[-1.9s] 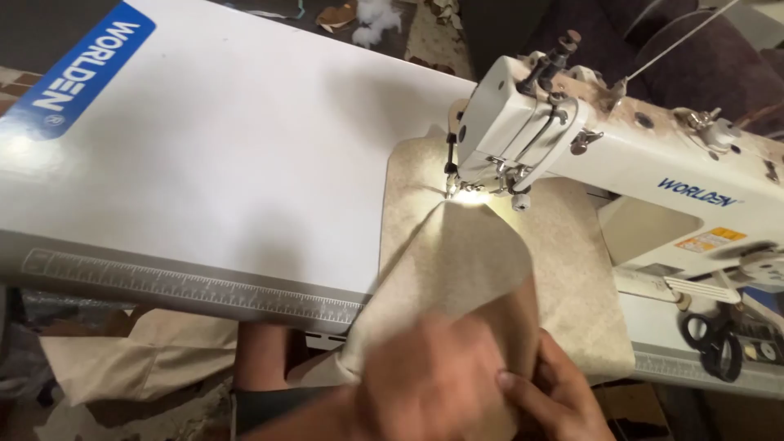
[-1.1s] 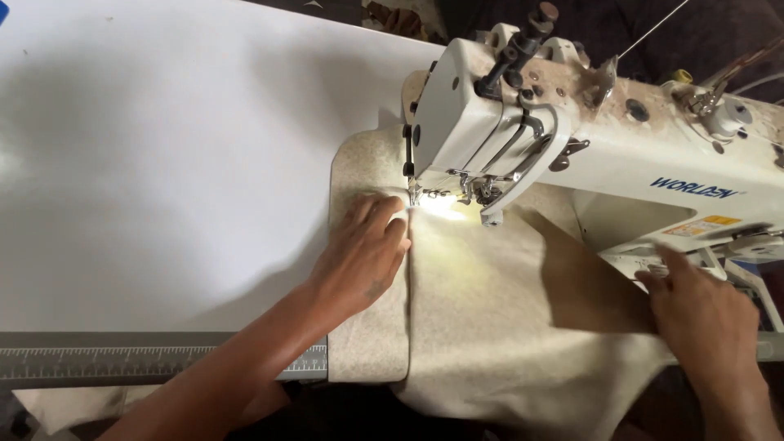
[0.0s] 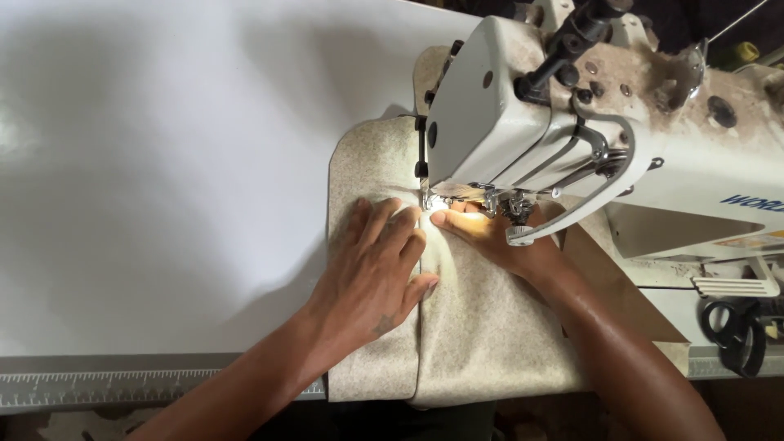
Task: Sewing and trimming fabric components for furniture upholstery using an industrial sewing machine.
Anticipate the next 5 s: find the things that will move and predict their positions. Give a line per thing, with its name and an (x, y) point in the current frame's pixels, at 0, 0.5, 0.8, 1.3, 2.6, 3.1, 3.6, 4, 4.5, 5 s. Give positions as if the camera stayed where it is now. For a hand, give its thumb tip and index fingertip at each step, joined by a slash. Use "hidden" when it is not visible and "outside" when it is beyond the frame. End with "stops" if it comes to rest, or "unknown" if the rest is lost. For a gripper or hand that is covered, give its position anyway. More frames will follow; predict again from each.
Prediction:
beige upholstery fabric with brown backing: (478, 306) (476, 307) (479, 311) (484, 310) (483, 298) (471, 295) (457, 309) (460, 304) (464, 295) (452, 297)
left hand: (435, 280)/(414, 239) (440, 281)/(415, 238) (442, 279)/(416, 234) (450, 278)/(424, 233) (458, 277)/(435, 232) (454, 276)/(426, 233) (448, 277)/(422, 234) (447, 281)/(423, 226) (448, 285)/(425, 239) (449, 279)/(427, 229)
right hand: (439, 219)/(459, 215) (452, 220)/(461, 209) (465, 214)/(470, 197) (470, 230)/(470, 203) (470, 239)/(470, 211) (462, 226)/(462, 203) (460, 242)/(460, 224) (459, 245)/(459, 227) (448, 247)/(449, 229) (430, 256)/(432, 240)

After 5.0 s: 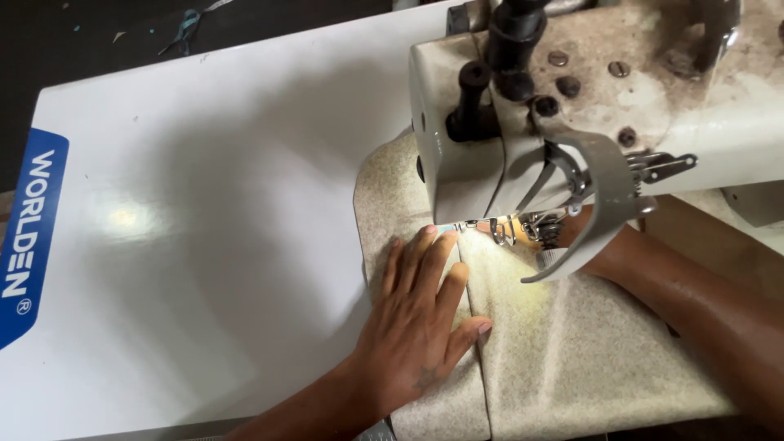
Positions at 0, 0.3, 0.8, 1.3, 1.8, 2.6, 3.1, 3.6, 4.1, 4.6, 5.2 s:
right hand: (507, 263)/(507, 243) (511, 266)/(512, 247) (500, 263)/(500, 244) (491, 262)/(491, 244) (495, 261)/(496, 244) (499, 262)/(502, 246) stops

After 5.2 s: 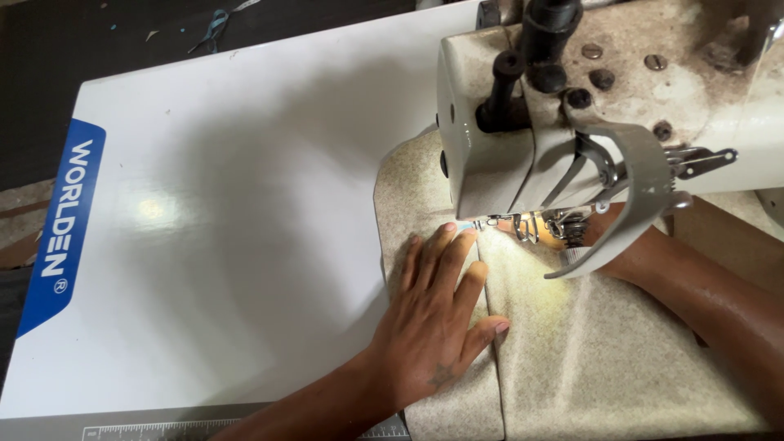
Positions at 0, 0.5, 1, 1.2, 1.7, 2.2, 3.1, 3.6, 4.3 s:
beige upholstery fabric with brown backing: (541, 318) (550, 321) (584, 368) (583, 373) (593, 440) (563, 414) (550, 385) (549, 383) (607, 403)
left hand: (506, 323)/(476, 266) (513, 327)/(482, 268) (519, 365)/(486, 298) (507, 388)/(476, 316) outside/(478, 411) (477, 315)/(458, 309) (482, 298)/(469, 265) (483, 295)/(471, 261) (472, 343)/(482, 308)
right hand: (517, 257)/(525, 244) (499, 228)/(513, 211) unknown

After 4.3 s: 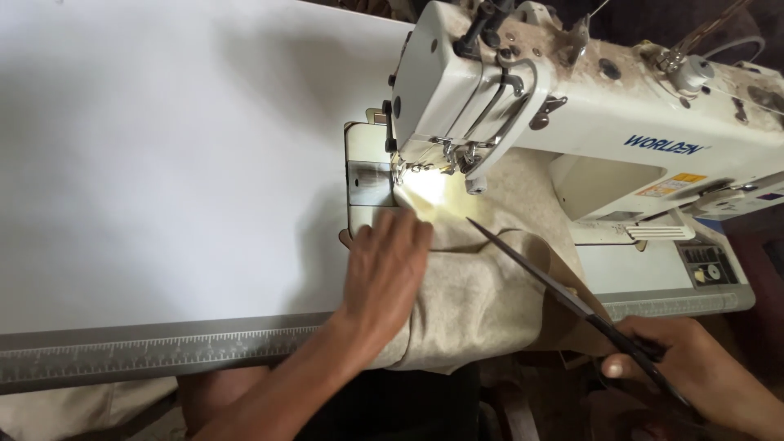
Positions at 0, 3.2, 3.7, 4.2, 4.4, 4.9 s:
beige upholstery fabric with brown backing: (472, 279) (77, 266) outside outside (95, 1) (191, 161)
right hand: (609, 366)/(622, 362) (404, 319)/(393, 288) outside unknown

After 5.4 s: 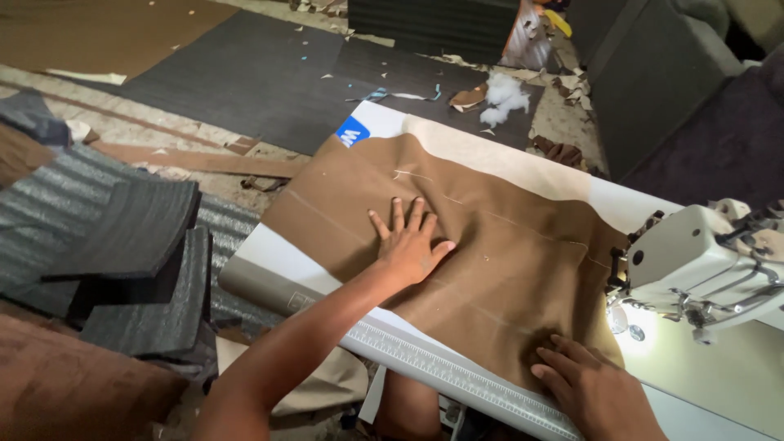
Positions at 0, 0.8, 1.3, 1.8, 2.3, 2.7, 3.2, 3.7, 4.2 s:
beige upholstery fabric with brown backing: (459, 245) (434, 210) (419, 199) (413, 194) (440, 186) (442, 189) (443, 190) (432, 193) (434, 198)
right hand: (541, 371)/(540, 348) outside unknown

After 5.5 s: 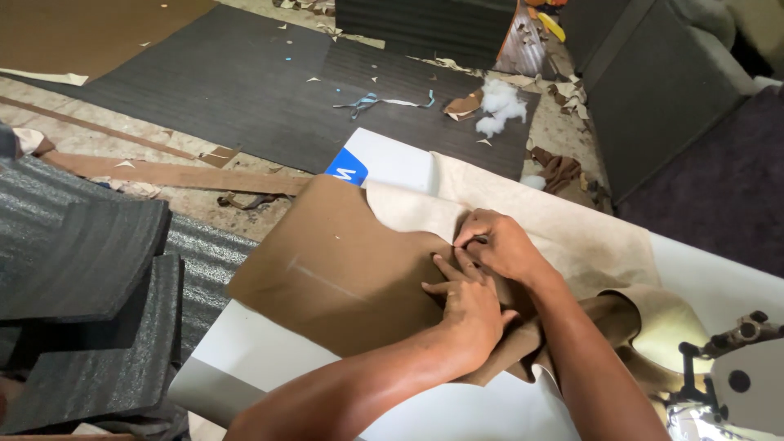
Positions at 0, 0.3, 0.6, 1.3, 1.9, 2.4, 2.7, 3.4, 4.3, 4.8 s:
beige upholstery fabric with brown backing: (410, 276) (413, 270) (418, 270) (475, 242) (486, 248) (490, 240) (489, 234) (499, 238) (489, 242) (487, 247)
left hand: (509, 315)/(479, 265) (510, 315)/(477, 265) (508, 309)/(477, 262) (467, 218)/(444, 197) (479, 232)/(464, 209) (478, 229)/(464, 206) (479, 228)/(464, 204) (477, 227)/(463, 204) (468, 231)/(453, 205) (460, 226)/(446, 202)
right hand: (472, 240)/(460, 232) (478, 252)/(465, 247) (499, 242)/(486, 232) (494, 164)/(492, 173) (492, 193)/(492, 169) (531, 188)/(540, 164) (612, 161)/(615, 150) (502, 183)/(510, 167) (490, 188)/(504, 166) (487, 190)/(496, 171)

